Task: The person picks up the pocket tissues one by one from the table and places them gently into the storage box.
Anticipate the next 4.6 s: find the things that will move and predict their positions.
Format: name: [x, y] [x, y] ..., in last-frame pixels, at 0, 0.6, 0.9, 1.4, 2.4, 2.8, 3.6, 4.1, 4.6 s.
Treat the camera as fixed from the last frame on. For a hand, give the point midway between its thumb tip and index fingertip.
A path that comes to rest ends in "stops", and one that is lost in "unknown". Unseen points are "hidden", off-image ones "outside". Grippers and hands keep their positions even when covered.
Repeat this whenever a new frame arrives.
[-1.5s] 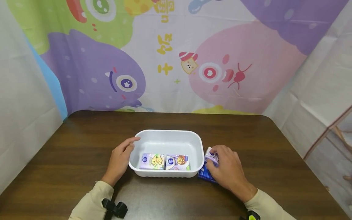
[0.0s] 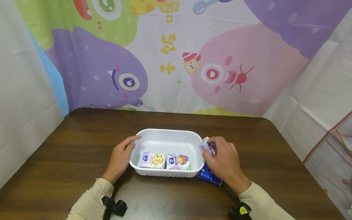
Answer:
lavender cartoon pocket tissue pack: [208, 147] [203, 142] [200, 140] [196, 136] [184, 138] [178, 138] [175, 143] [175, 143] [174, 147]
right hand: [204, 144] [198, 138] [196, 136] [192, 133] [180, 135] [175, 138] [171, 143] stops

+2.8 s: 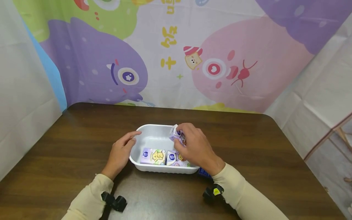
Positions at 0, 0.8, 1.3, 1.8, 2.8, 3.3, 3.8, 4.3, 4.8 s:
lavender cartoon pocket tissue pack: [178, 135] [175, 140] [176, 140] [175, 144] stops
right hand: [175, 134] [171, 139] [171, 141] [170, 142] [178, 139] [191, 138] [197, 144] [194, 157] [194, 158]

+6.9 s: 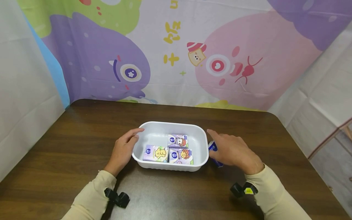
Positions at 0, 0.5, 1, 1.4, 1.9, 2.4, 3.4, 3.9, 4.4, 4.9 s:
dark blue pocket tissue pack: [215, 153] [214, 149] [214, 148] [214, 148] [214, 145] [214, 142] [212, 135] [209, 134] [206, 134] [203, 134]
right hand: [204, 140] [206, 137] [207, 136] [208, 136] [209, 133] [209, 131] [206, 128] [203, 128] [200, 128] [197, 128]

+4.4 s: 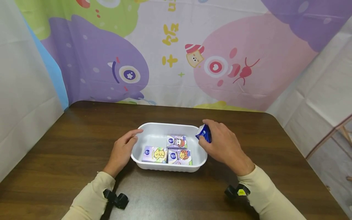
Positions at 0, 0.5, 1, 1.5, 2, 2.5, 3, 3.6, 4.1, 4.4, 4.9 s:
dark blue pocket tissue pack: [205, 134] [202, 134] [197, 133] [194, 132] [191, 133] [188, 134] [183, 136] [179, 137] stops
right hand: [199, 129] [195, 128] [192, 127] [188, 126] [185, 128] [183, 129] [178, 131] [174, 133] [172, 135] stops

